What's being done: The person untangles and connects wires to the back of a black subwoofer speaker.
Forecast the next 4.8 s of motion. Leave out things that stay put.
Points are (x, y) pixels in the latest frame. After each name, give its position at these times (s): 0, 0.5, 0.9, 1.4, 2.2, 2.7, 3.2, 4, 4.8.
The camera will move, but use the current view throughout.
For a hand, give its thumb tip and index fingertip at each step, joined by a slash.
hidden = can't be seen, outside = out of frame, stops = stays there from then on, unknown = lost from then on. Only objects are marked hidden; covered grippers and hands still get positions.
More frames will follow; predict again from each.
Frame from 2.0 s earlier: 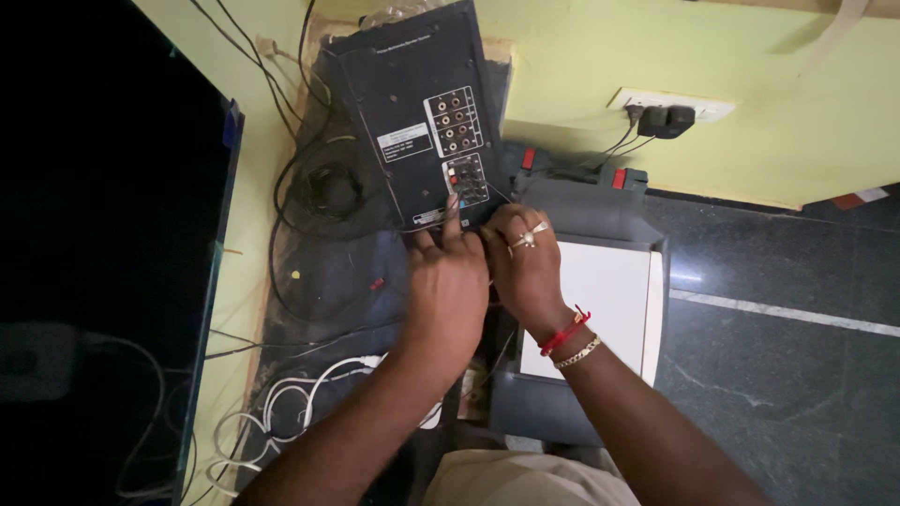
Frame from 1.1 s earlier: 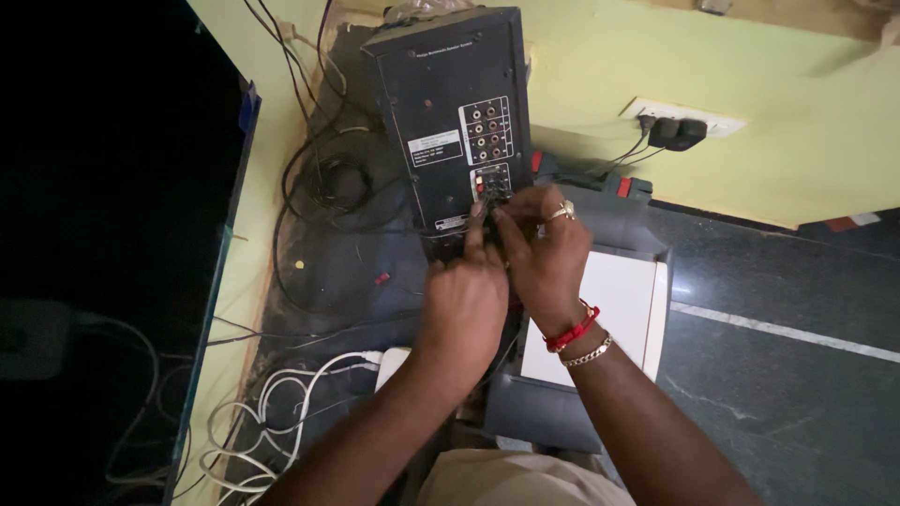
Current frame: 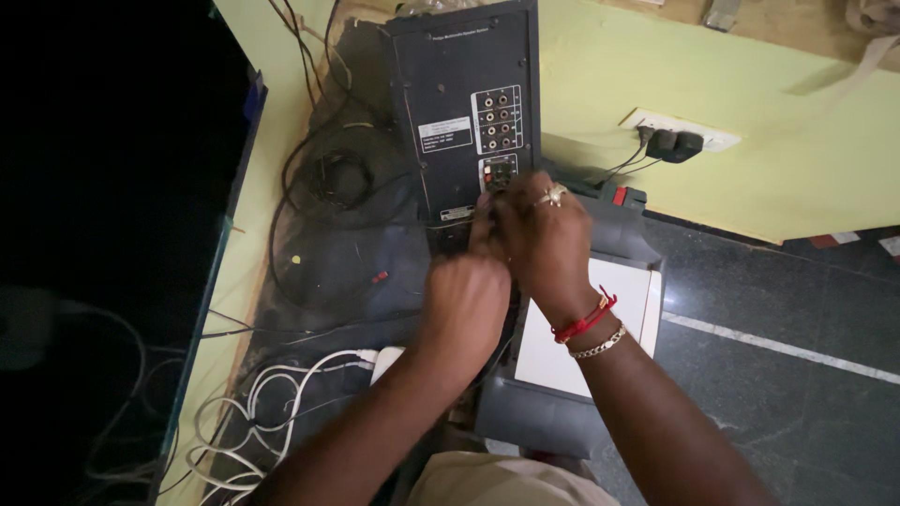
thin black speaker wire: (498, 197) (496, 200) (498, 201) (495, 203) (496, 211) (499, 213) (495, 215) (500, 202) (491, 217)
left hand: (487, 282)/(482, 273) (487, 276)/(484, 250) (492, 302)/(493, 299) (494, 297)/(493, 307) (493, 278)/(489, 258) (491, 285)/(488, 269) (489, 286)/(485, 259) (492, 281)/(486, 248) (471, 191)/(432, 77)
right hand: (498, 200)/(513, 196) (504, 214)/(505, 203) (494, 228)/(497, 214) (491, 226)/(494, 224) (504, 227)/(504, 215) (504, 222)/(510, 219) (497, 223)/(504, 222) (501, 206)/(507, 208) (490, 227)/(503, 212)

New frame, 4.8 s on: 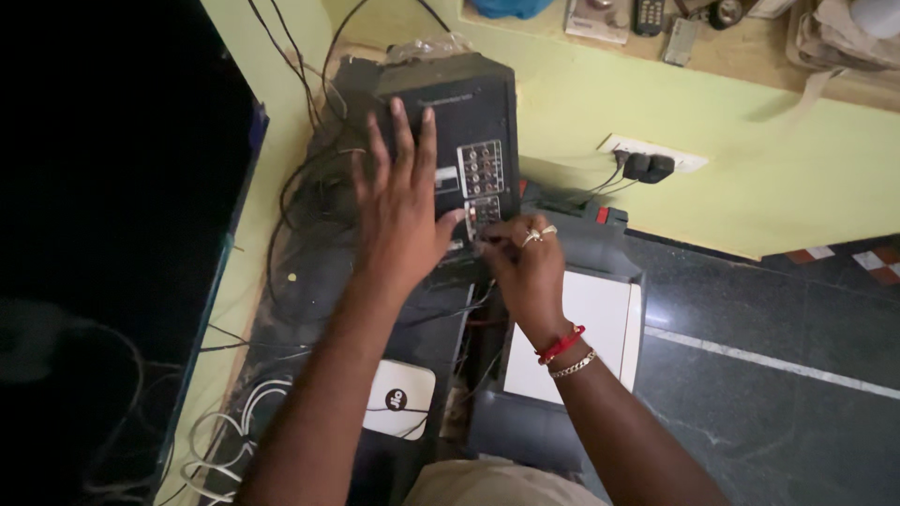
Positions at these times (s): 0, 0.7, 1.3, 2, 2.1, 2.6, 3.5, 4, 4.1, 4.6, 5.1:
thin black speaker wire: (481, 239) (524, 245) (495, 231) (497, 221) (496, 224) (489, 244) (497, 229) (503, 234) (508, 225) (485, 219) (494, 236)
left hand: (462, 215)/(427, 112) (458, 202)/(432, 59) (477, 216)/(431, 61) (479, 217)/(442, 70) (483, 227)/(449, 72) (486, 214)/(462, 57) (495, 206)/(462, 51) (464, 208)/(451, 57) (465, 214)/(453, 59) (472, 219)/(461, 61) (471, 220)/(455, 63)
right hand: (480, 248)/(493, 234) (528, 257)/(544, 235) (502, 243)/(500, 236) (501, 247)/(502, 233) (501, 252)/(503, 244) (496, 261)/(496, 253) (503, 237)/(503, 233) (507, 237)/(515, 224) (510, 232)/(511, 218) (488, 226)/(493, 228) (497, 245)/(501, 239)

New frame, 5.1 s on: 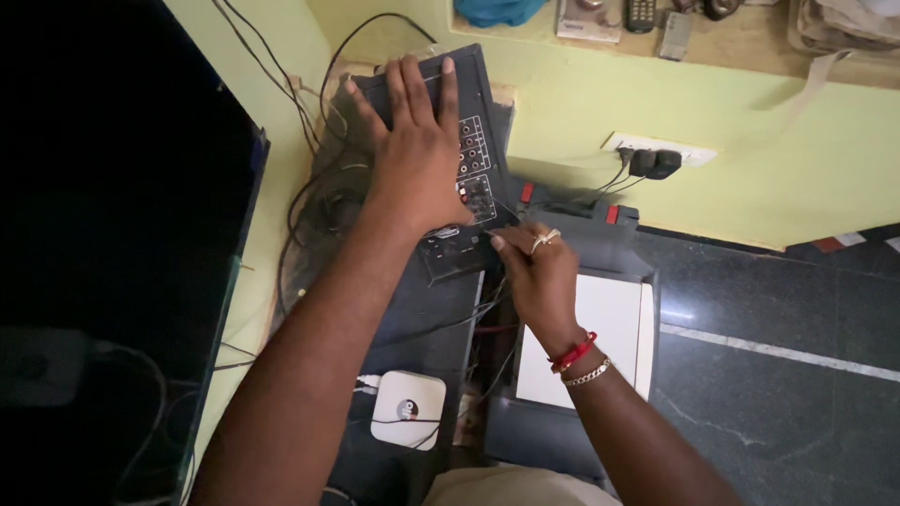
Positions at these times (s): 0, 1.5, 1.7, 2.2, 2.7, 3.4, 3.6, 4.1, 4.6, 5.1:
left hand: (467, 220)/(441, 64) (472, 227)/(457, 77) (468, 230)/(460, 79) (473, 215)/(463, 71) (472, 225)/(462, 81) (489, 226)/(461, 77) (466, 222)/(457, 73) (471, 223)/(451, 76) (482, 222)/(447, 69) (484, 220)/(450, 67)
right hand: (495, 244)/(498, 237) (488, 234)/(490, 229) (487, 232)/(488, 225) (487, 233)/(488, 229) (493, 228)/(491, 227) (486, 232)/(491, 228) (487, 246)/(493, 230) (512, 231)/(512, 221) (491, 254)/(494, 244) (501, 243)/(502, 239)

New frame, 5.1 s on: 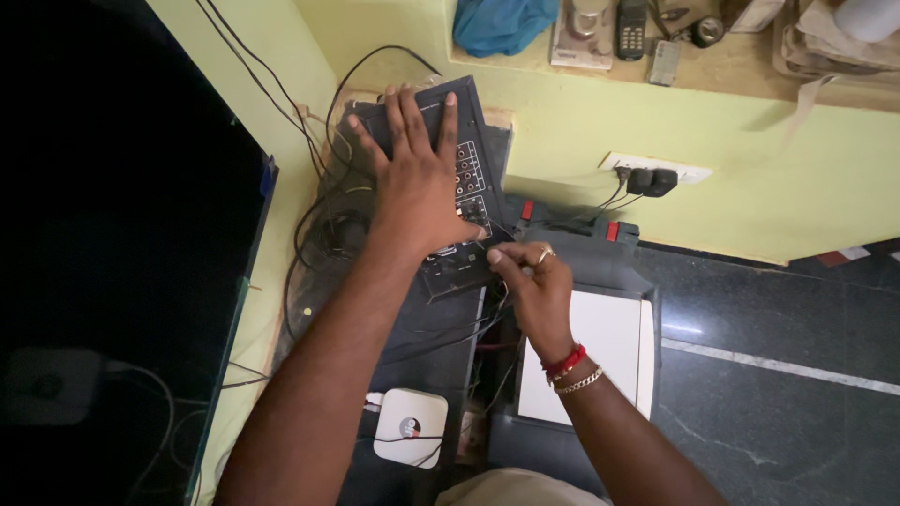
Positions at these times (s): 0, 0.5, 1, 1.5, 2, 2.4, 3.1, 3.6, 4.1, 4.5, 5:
left hand: (478, 235)/(442, 94) (476, 234)/(446, 97) (482, 232)/(436, 92) (490, 230)/(436, 87) (480, 223)/(481, 123) (489, 219)/(480, 122) (485, 222)/(479, 123) (482, 225)/(480, 120) (480, 217)/(478, 122) (482, 220)/(479, 120) (478, 207)/(473, 122)

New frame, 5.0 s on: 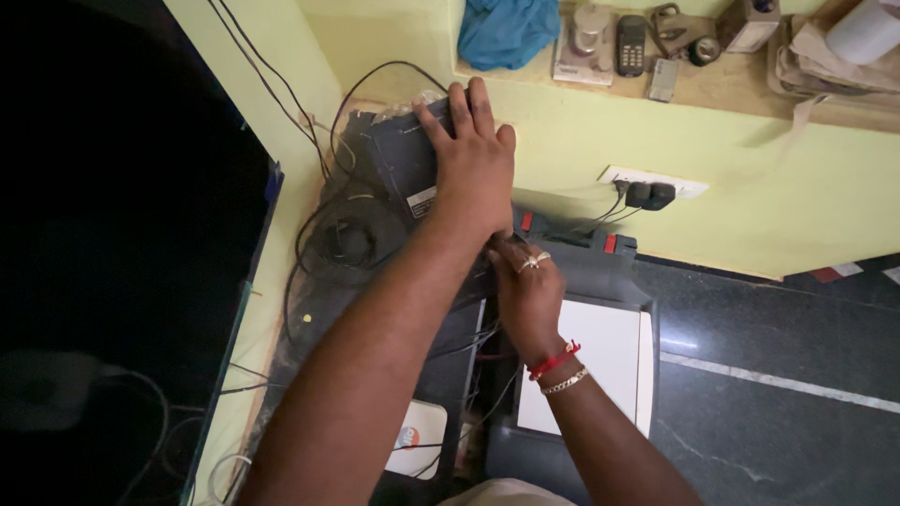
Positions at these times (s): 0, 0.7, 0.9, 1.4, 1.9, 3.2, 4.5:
black subwoofer speaker: (443, 190) (441, 189) (438, 189) (446, 188) (449, 197) (457, 206) (456, 211)
thin black speaker wire: (492, 247) (490, 242) (490, 240) (497, 234) (516, 251) (513, 255) (503, 252)
left hand: (490, 215)/(487, 132) (486, 210)/(486, 132) (484, 212)/(485, 134) (494, 193)/(489, 131) (501, 221)/(498, 136) (474, 259)/(516, 150) (482, 255)/(516, 150)
right hand: (495, 254)/(498, 247) (488, 251)/(495, 247) (488, 249)/(494, 248) (500, 239)/(510, 246) (517, 259)/(532, 260) (517, 258)/(518, 254) (506, 257)/(515, 257)

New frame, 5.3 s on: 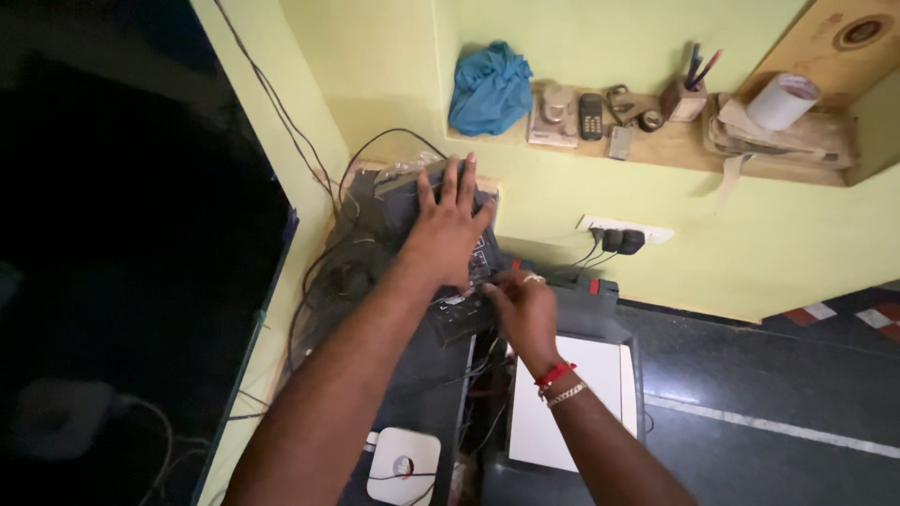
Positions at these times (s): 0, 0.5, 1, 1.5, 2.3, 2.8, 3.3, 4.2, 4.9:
black subwoofer speaker: (443, 246) (446, 249) (444, 244) (444, 244) (447, 237) (461, 201) (460, 195) (416, 183) (423, 188)
thin black speaker wire: (484, 284) (499, 305) (505, 335) (503, 347) (404, 291) stops
coiled black cable bundle: (350, 275) (350, 275) (350, 275) (350, 275) (350, 275) (355, 263) (375, 238) (365, 229) (363, 216)
left hand: (463, 285)/(493, 196) (486, 250)/(471, 176) (493, 268)/(389, 263) (494, 275)/(379, 242) (461, 300)/(440, 175) (363, 246)/(355, 243) (366, 222)/(339, 228) (339, 237)/(333, 235) (367, 215)/(349, 208)
right hand: (488, 288)/(499, 282) (501, 304)/(513, 283) (502, 340)/(509, 325) (496, 356)/(491, 348) (511, 289)/(474, 186) (493, 238)/(507, 134) (502, 241)/(503, 138) (420, 217)/(427, 128) (428, 220)/(435, 140)

